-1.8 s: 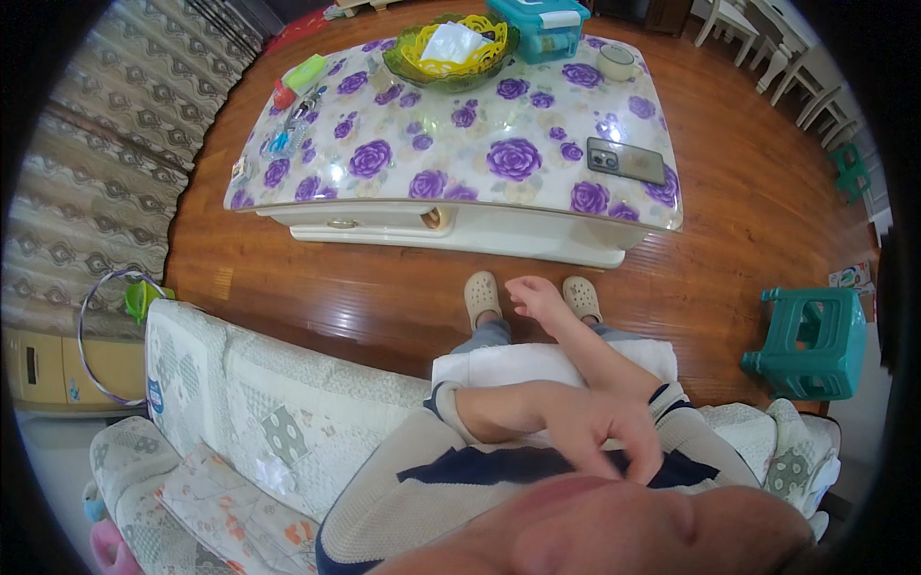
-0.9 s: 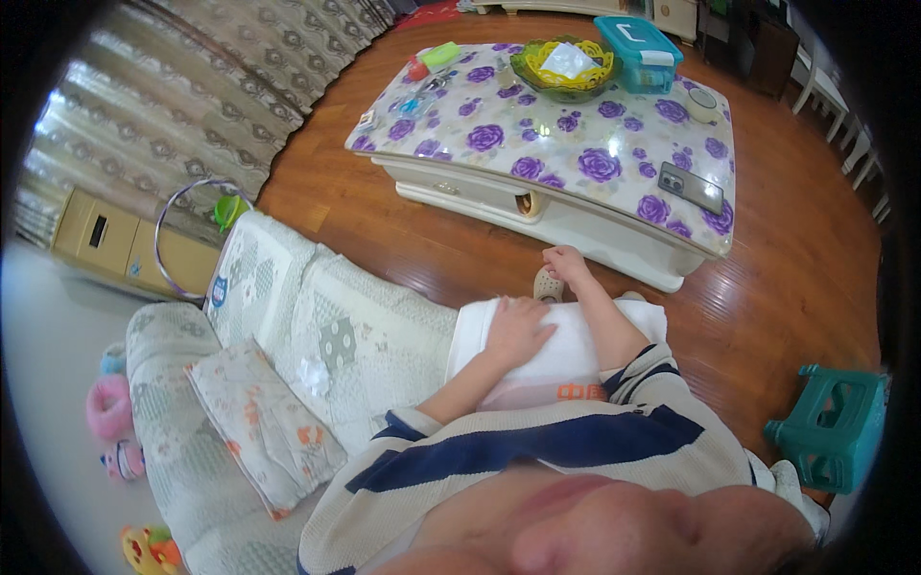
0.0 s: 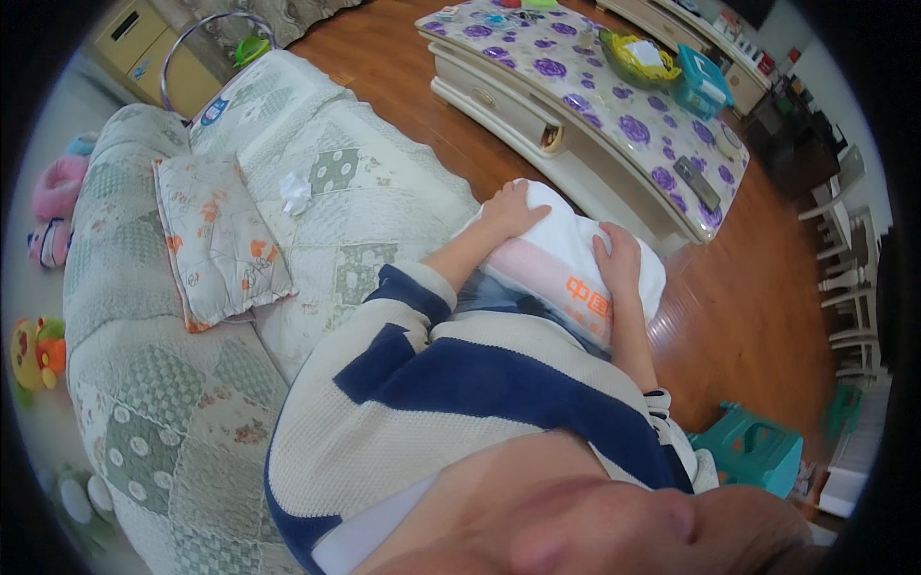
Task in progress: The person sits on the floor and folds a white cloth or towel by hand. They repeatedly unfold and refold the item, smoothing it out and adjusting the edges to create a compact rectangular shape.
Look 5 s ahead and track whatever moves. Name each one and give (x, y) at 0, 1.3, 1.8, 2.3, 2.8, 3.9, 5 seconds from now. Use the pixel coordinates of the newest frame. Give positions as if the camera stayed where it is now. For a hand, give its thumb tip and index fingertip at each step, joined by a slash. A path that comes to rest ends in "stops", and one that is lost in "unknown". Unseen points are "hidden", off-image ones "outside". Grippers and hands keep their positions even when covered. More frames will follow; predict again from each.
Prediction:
white towel with orange lettering: (567, 267) (567, 276) (551, 276) (556, 272) (557, 262) (546, 262) (548, 263)
left hand: (547, 210)/(523, 185) (346, 186)/(330, 169) (320, 196)/(304, 189) (524, 220)/(515, 208) (518, 214)/(514, 200) (549, 216)/(543, 194) (573, 209)/(559, 206)
right hand: (597, 240)/(603, 225) (636, 256)/(645, 249) (628, 250)/(638, 243) (631, 260)/(641, 256) (632, 266)/(643, 265) (592, 228)/(603, 221) (594, 232)/(603, 226)

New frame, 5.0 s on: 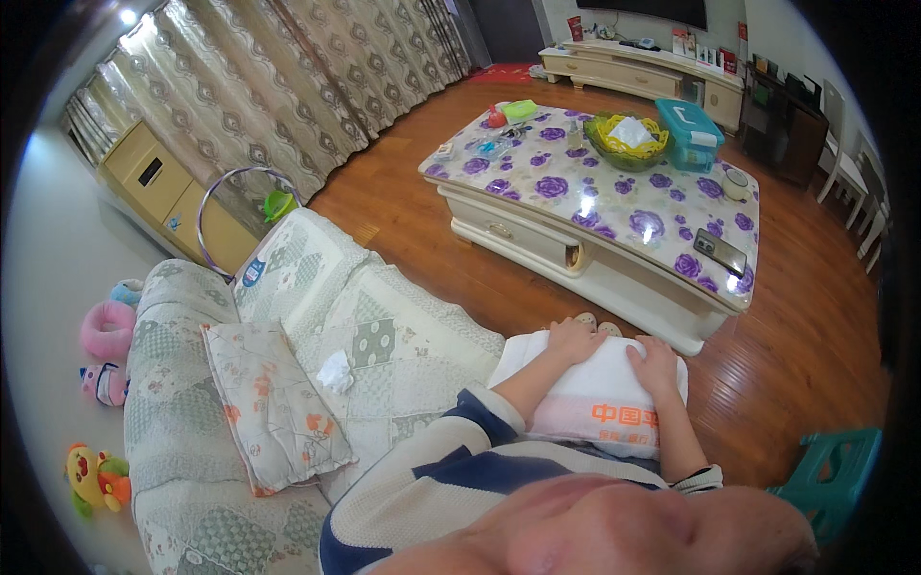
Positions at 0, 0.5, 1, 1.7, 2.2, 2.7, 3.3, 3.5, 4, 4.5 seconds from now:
left hand: (605, 336)/(592, 334) (605, 332)/(586, 338) (595, 331)/(580, 334) (588, 334)/(573, 338) (580, 331)/(568, 332) (563, 353)/(552, 327) (526, 432)/(537, 395) (522, 410)/(538, 381) (520, 330)/(533, 307) (544, 334)/(542, 309)
right hand: (630, 352)/(638, 340) (631, 349)/(639, 338) (630, 350)/(638, 338) (618, 302)/(629, 269) (616, 338)/(626, 345) (637, 359)/(651, 338) (640, 444)/(657, 406) (653, 422)/(662, 392) (697, 323)/(710, 294) (674, 337)/(686, 323)

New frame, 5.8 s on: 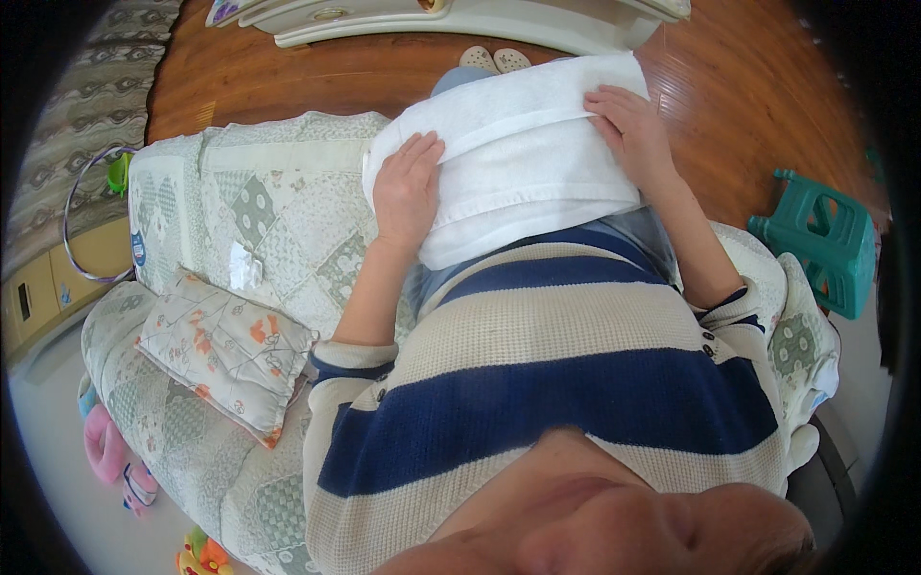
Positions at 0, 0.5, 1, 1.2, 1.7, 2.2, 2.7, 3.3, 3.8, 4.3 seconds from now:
white towel with orange lettering: (515, 155) (524, 159) (530, 178) (526, 159) (522, 163) (518, 160) (520, 158) (516, 139) (520, 120) (524, 129)
left hand: (433, 164)/(440, 145) (492, 64)/(477, 45) (534, 131)/(522, 85) (515, 127)/(498, 87) (471, 120)/(441, 91) (442, 134)/(413, 109) (381, 198)/(357, 161) (393, 155)/(388, 126) (401, 121)/(402, 129) (510, 107)/(482, 69)
right hand: (596, 116)/(589, 103) (592, 142)/(583, 114) (476, 113)/(474, 69) (523, 109)/(532, 70) (557, 100)/(572, 61) (588, 103)/(607, 67) (662, 146)/(677, 110) (639, 108)/(632, 77) (642, 88)/(639, 94) (549, 88)/(555, 55)

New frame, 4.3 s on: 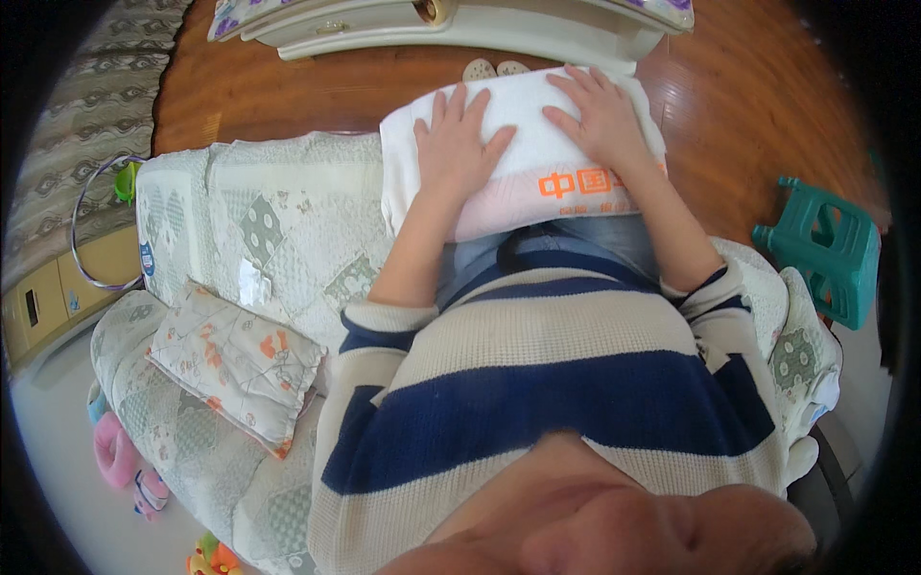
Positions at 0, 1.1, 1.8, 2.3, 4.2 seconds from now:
white towel with orange lettering: (525, 152) (527, 143) (519, 146) (522, 150) (484, 14)
left hand: (511, 132)/(483, 92) (463, 112)/(426, 93) (442, 111)/(411, 112) (443, 129)/(402, 117) (261, 124)/(245, 54)
right hand: (550, 111)/(556, 76) (568, 85)/(580, 62) (571, 86)/(583, 65) (585, 96)/(603, 88) unknown

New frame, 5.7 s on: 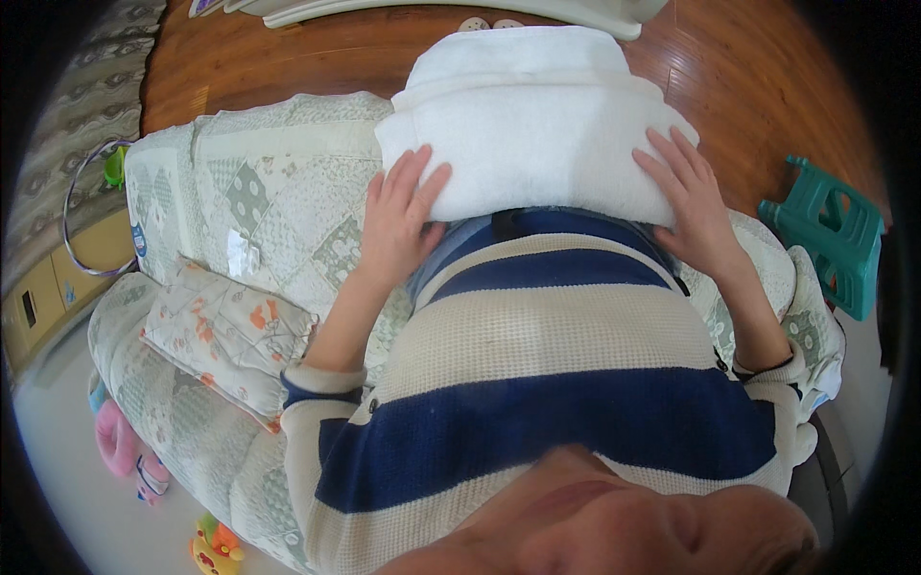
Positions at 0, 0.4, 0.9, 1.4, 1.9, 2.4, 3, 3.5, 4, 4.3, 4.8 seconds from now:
white towel with orange lettering: (535, 132) (540, 165) (524, 84) (524, 93) (520, 90) (524, 94) (528, 114) (521, 89) stops
left hand: (442, 220)/(449, 166) (413, 223)/(417, 176) (409, 61)/(400, 58) (521, 47)/(513, 23) (473, 50)/(452, 31) (460, 42)/(438, 55) (492, 44)/(459, 31) outside outside stops
right hand: (654, 211)/(637, 153) (687, 210)/(675, 157) (610, 28)/(625, 29) (529, 38)/(534, 8) (571, 45)/(588, 17) (597, 46)/(617, 38) (622, 77)/(640, 68) (626, 48)/(644, 22) outside stops

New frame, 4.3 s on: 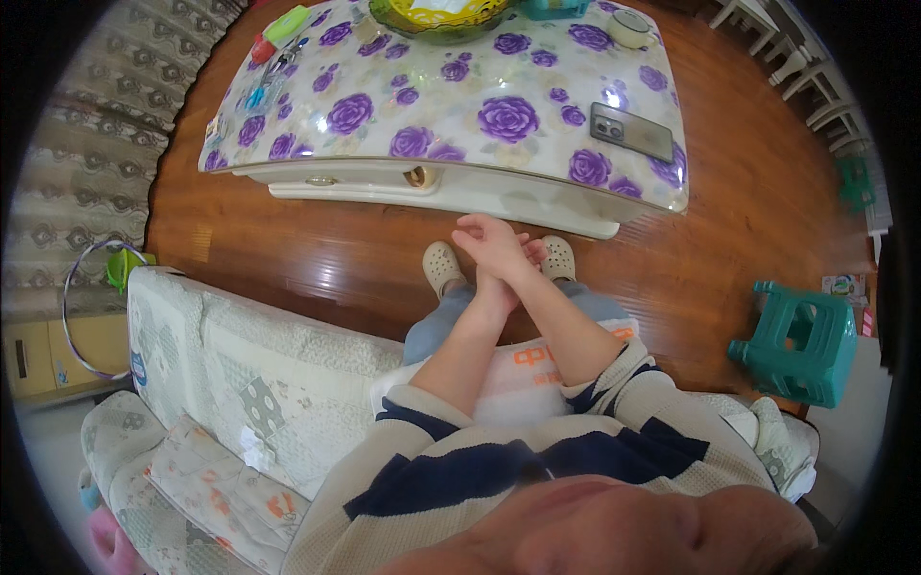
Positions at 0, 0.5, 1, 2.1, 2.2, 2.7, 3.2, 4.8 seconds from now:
left hand: (496, 234)/(523, 235) (491, 230)/(521, 237) (490, 226)/(520, 236) (490, 230)/(522, 237) (494, 229)/(522, 235) (495, 229)/(522, 234) (493, 230)/(521, 233) (479, 237)/(501, 242)
right hand: (454, 240)/(463, 225) (450, 238)/(460, 223) (454, 236)/(463, 224) (450, 238)/(457, 228) (448, 240)/(455, 231) (449, 236)/(457, 228) (447, 237)/(456, 228) (435, 247)/(443, 241)

